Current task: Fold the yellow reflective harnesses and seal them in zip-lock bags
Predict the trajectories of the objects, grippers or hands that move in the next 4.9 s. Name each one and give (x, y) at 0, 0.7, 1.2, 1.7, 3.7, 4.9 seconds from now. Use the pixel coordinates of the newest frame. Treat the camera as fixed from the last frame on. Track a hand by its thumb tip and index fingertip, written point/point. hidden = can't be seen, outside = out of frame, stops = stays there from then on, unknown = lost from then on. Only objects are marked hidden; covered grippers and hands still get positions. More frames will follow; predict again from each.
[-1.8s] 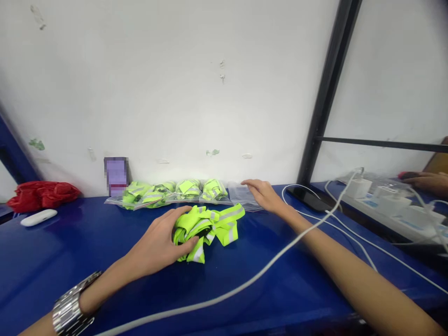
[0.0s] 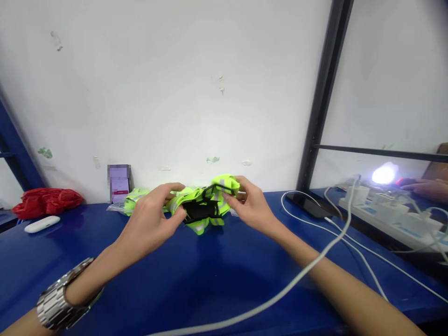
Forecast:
yellow reflective harness with black buckle: (204, 203) (198, 212) (200, 206) (208, 208) (201, 189) (198, 217)
left hand: (184, 206)/(185, 190) (172, 201)/(174, 200) (188, 184)/(191, 180) (189, 187)/(190, 200) (195, 156)/(191, 163) (194, 196)/(198, 191)
right hand: (224, 198)/(225, 186) (230, 214)/(233, 197) (205, 230)/(211, 209) (221, 187)/(220, 188) (226, 218)/(213, 208) (216, 251)/(209, 240)

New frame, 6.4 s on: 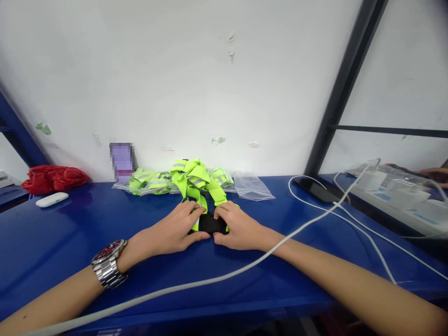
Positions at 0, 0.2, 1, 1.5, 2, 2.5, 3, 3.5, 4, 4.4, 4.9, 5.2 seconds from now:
yellow reflective harness with black buckle: (199, 196) (198, 199) (198, 200) (199, 200) (200, 200) (199, 199) (202, 202) (201, 202) (200, 200) (199, 189) (207, 173) (205, 116)
left hand: (208, 236)/(208, 214) (207, 237)/(208, 215) (205, 233)/(202, 211) (196, 227)/(197, 199) (197, 226)/(198, 200) (198, 227)/(199, 200) (207, 236)/(210, 203) (225, 219)/(229, 223) (211, 191)/(215, 189) (209, 168)/(206, 169) (200, 132)/(201, 135) (193, 99)/(192, 101)
right hand: (215, 235)/(216, 224) (218, 235)/(216, 226) (223, 234)/(214, 208) (225, 227)/(221, 194) (227, 228)/(220, 195) (229, 226)/(221, 194) (221, 232)/(212, 195) (223, 212)/(229, 189) (221, 217)/(221, 194) (219, 221)/(216, 221) (225, 133)/(218, 140) (214, 103)/(217, 101)

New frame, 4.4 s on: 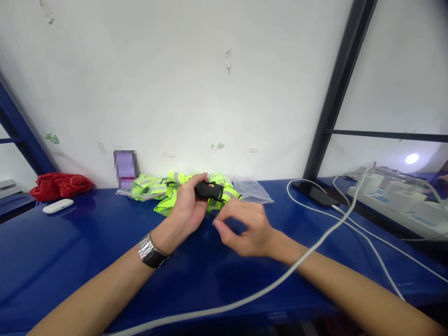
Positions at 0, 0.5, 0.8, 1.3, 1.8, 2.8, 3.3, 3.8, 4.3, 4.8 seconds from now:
yellow reflective harness with black buckle: (198, 194) (205, 179) (204, 125) (215, 181) (209, 199) (201, 206) (202, 207) (198, 210) (200, 209) (193, 212)
left hand: (207, 175)/(204, 176) (199, 142)/(199, 146) (193, 111)/(191, 112) (209, 177)/(206, 181) (195, 219)/(200, 221) (225, 246)/(212, 239) (224, 239)/(214, 236) (218, 240)/(208, 245) (213, 243)/(214, 237) (214, 247)/(203, 244)
right hand: (216, 225)/(214, 225) (221, 143)/(215, 149) (212, 114)/(215, 112) (227, 177)/(229, 175) (225, 204)/(225, 204) (218, 214)/(222, 216) (222, 210)/(225, 216) (202, 227)/(223, 229) unknown

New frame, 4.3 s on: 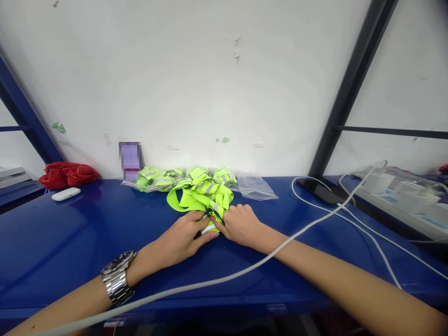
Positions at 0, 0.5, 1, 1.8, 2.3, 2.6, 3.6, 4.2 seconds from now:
yellow reflective harness with black buckle: (204, 202) (197, 204) (196, 204) (200, 202) (196, 201) (197, 201) (203, 201) (208, 212)
left hand: (216, 235)/(217, 229) (217, 239)/(206, 235) (212, 237)/(208, 216) (201, 231)/(209, 209) (204, 233)/(208, 217) (205, 233)/(208, 217) (195, 224)/(210, 217) (209, 214)/(208, 224)

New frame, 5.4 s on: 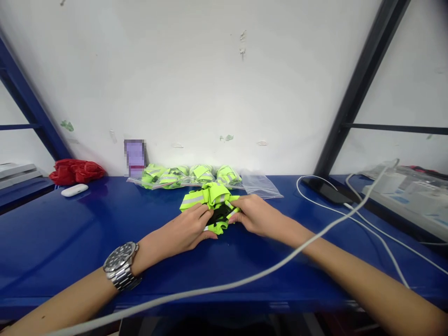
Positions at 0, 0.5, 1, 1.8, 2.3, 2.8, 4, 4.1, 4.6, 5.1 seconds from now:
yellow reflective harness with black buckle: (212, 206) (209, 205) (215, 215) (218, 209) (215, 208) (213, 207) (213, 219) (211, 219) (207, 214) (205, 212)
left hand: (217, 237)/(216, 220) (211, 221)/(213, 223) (209, 211)/(209, 215) (218, 228)/(220, 209) (215, 224)/(217, 207) (215, 226)/(215, 205) (212, 205)/(206, 215) (211, 202)/(205, 214) (210, 195)/(208, 204) unknown
right hand: (230, 217)/(234, 217) (227, 218)/(225, 219) (219, 217)/(235, 216) (217, 211)/(234, 213) (219, 229)/(222, 212) (219, 224)/(223, 211) (217, 202)/(229, 216) (216, 200)/(226, 214) (213, 199)/(208, 190) (203, 208)/(206, 204)

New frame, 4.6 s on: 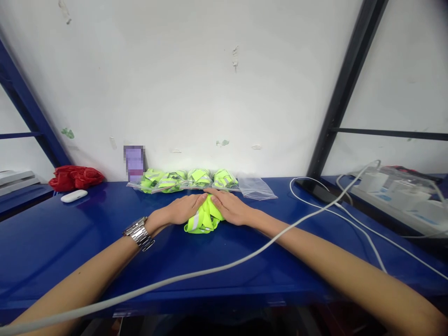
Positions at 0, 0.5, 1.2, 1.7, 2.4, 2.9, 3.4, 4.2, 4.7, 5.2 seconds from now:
yellow reflective harness with black buckle: (205, 215) (203, 213) (211, 207) (210, 203) (209, 203) (211, 193) (208, 194) (212, 185) (213, 183) (215, 181)
right hand: (210, 200)/(205, 192) (201, 209)/(204, 205) (207, 198)/(202, 200) (211, 197)/(215, 198) (207, 210)/(212, 199) (210, 191)/(215, 186) unknown

